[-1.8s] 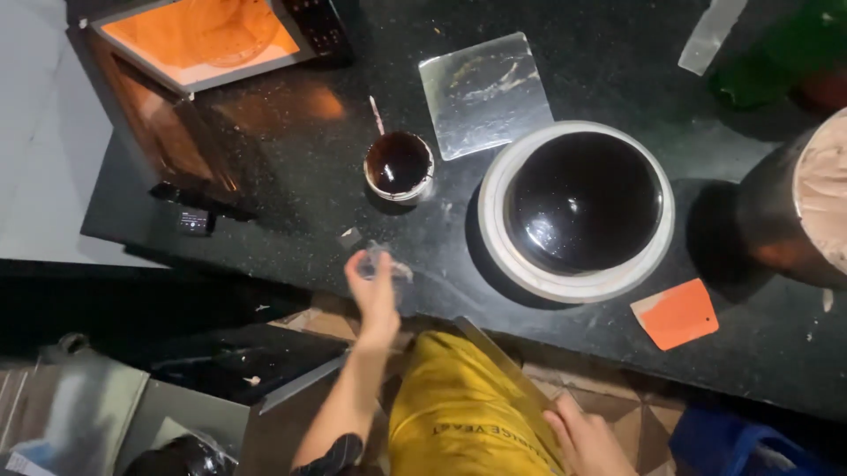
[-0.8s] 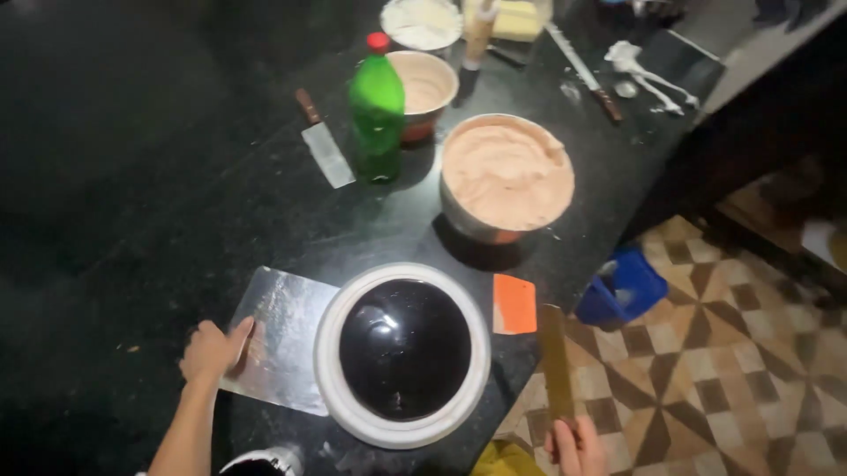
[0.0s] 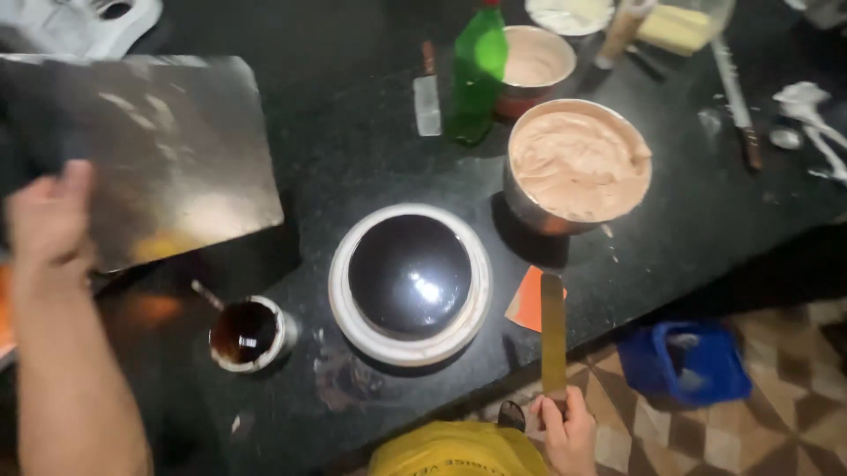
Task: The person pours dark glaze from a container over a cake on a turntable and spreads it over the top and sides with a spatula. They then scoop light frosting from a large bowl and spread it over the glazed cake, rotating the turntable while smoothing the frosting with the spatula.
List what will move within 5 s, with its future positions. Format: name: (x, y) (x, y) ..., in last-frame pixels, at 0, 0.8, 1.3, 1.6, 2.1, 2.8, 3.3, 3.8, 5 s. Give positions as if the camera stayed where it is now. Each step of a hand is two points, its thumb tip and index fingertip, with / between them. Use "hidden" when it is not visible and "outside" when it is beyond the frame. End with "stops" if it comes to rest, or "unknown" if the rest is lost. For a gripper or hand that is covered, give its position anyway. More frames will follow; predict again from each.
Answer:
square silver cake board: (146, 159) (383, 430) (399, 440) (390, 432) (404, 439) (366, 452) (441, 435) (447, 393) (597, 389)
long metal icing spatula: (553, 346) (544, 334) (524, 317) (504, 304) (471, 332) (455, 331) (462, 330) (469, 339) (672, 439)
dark glazed round cake: (410, 275) (406, 275) (405, 274) (406, 272) (407, 268) (407, 265) (409, 266) (414, 278) (606, 354)
left hand: (95, 174)/(99, 206) (384, 413)/(389, 424) (384, 409)/(389, 425) (372, 401)/(375, 418) (381, 400)/(386, 415) outside (393, 455)/(407, 443) (395, 397)/(418, 382) (522, 381)/(560, 365)
right hand: (546, 399)/(544, 400) (580, 379)/(576, 370) (560, 361)/(556, 353) (527, 334)/(522, 331) (485, 347)/(485, 354) (467, 342)/(467, 359) (478, 342)/(480, 357) (481, 353)/(482, 368) (681, 452)/(669, 455)

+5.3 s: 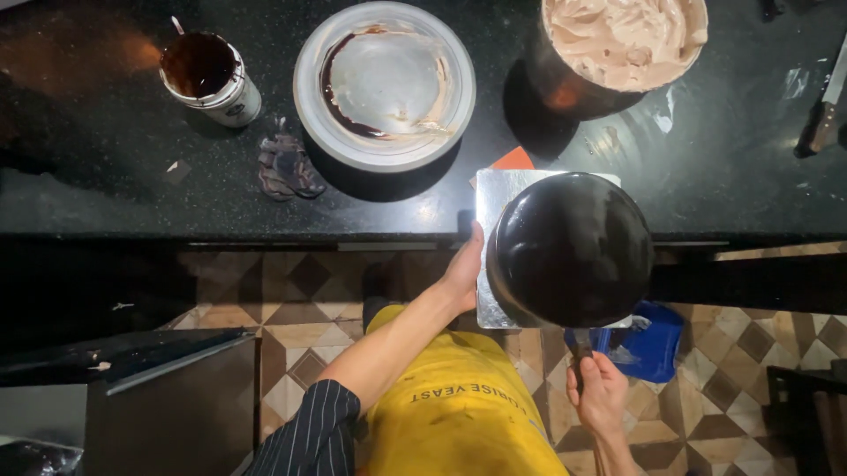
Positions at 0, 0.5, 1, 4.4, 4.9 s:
square silver cake board: (552, 249) (560, 246) (570, 270) outside outside
long metal icing spatula: (582, 344) (579, 367) hidden hidden hidden
dark glazed round cake: (570, 249) (575, 266) (590, 310) outside outside
left hand: (476, 222)/(517, 227) (483, 248)/(513, 259) (505, 315)/(506, 332) outside outside
right hand: (586, 357)/(574, 358) (583, 364)/(572, 369) (608, 413)/(605, 396) unknown

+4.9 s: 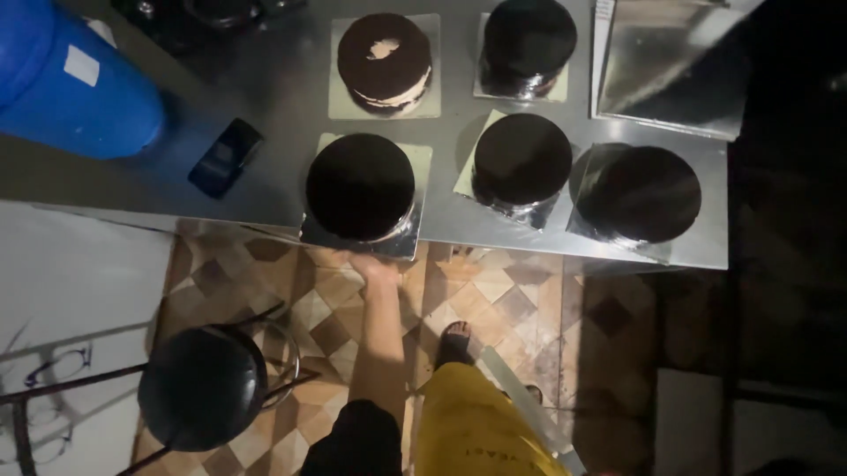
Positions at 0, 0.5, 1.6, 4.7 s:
square silver cake board: (364, 198) (399, 162) stops
dark glazed round cake: (360, 186) (394, 152) stops
left hand: (337, 248)/(360, 222) (472, 260)/(475, 256) outside (440, 315)/(455, 309)

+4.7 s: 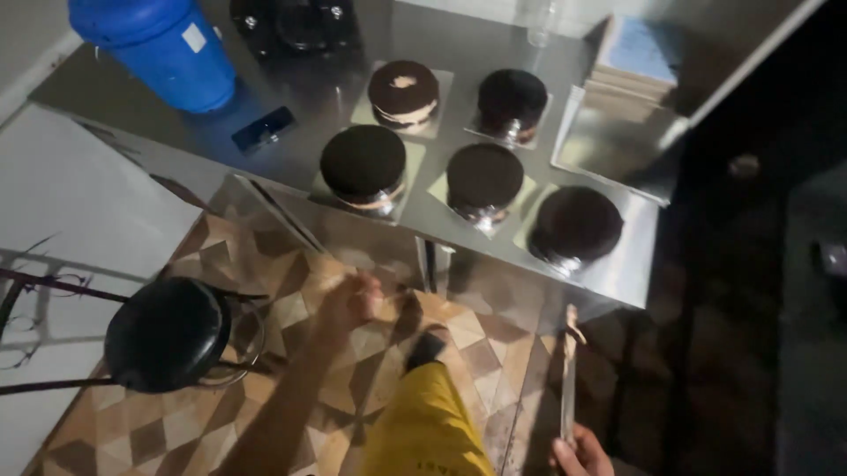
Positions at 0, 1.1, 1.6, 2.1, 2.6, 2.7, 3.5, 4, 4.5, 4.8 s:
long metal icing spatula: hidden (444, 106) (464, 84) (568, 365) outside outside outside outside outside outside
chocolate layer cake with frosting dab: (404, 93) (404, 83) (403, 61) (511, 201) outside outside outside outside outside outside
square silver cake board: (404, 102) (401, 89) (398, 69) (504, 210) (732, 474) outside outside outside outside outside
left hand: (352, 279)/(368, 281) (377, 90)/(380, 109) (367, 65)/(372, 70) (452, 202)/(462, 198) (675, 400)/(685, 414) (721, 432)/(729, 448) outside outside outside outside

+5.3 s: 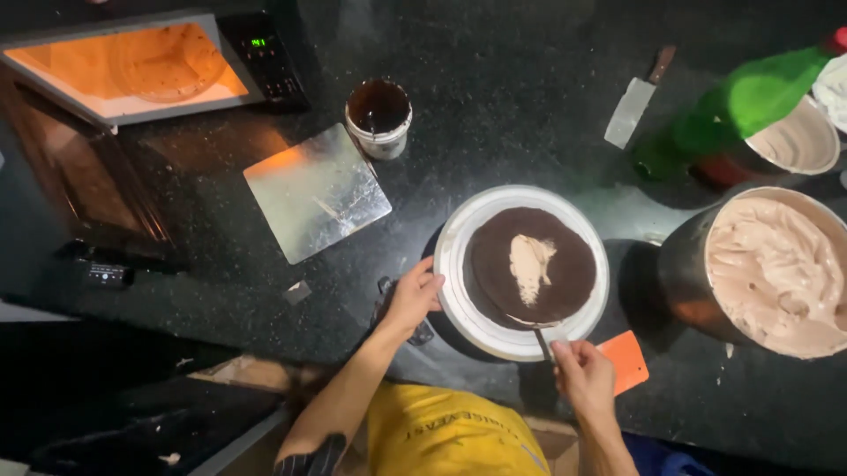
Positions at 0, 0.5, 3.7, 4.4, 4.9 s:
long metal icing spatula: (541, 341) (563, 359) hidden (558, 348) (558, 348)
chocolate layer cake with frosting dab: (532, 266) (520, 265) (544, 258) (502, 259) (514, 256)
left hand: (441, 279)/(442, 260) (442, 288)/(441, 268) (156, 307)/(116, 317) (484, 237)/(476, 204) unknown
right hand: (558, 345)/(559, 357) (581, 384)/(590, 381) (580, 384)/(586, 370) (563, 275)/(595, 256) (584, 275)/(607, 257)

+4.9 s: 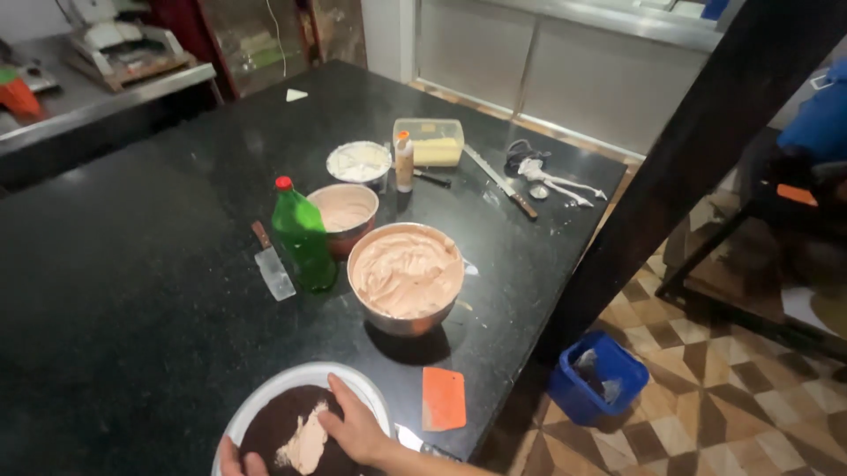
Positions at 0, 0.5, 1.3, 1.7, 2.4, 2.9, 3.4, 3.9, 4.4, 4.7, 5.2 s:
white cake turntable: (307, 443) (303, 442) (298, 460) (296, 463) (296, 461) (297, 462) (303, 462) (300, 460) (303, 466) (300, 463) (301, 459)
chocolate layer cake with frosting dab: (304, 439) (305, 438) (302, 451) (301, 454) (297, 450) (297, 454) (307, 452) (315, 444) (316, 451) (313, 446) (317, 439)
right hand: (327, 403)/(335, 370) (322, 406)/(327, 372) (320, 413)/(325, 377) (318, 416)/(321, 376) (315, 413)/(322, 371) (320, 418)/(326, 378) (333, 404)/(333, 370) (325, 408)/(324, 376) (333, 410)/(319, 380) (334, 434)/(314, 381) (336, 417)/(321, 377)

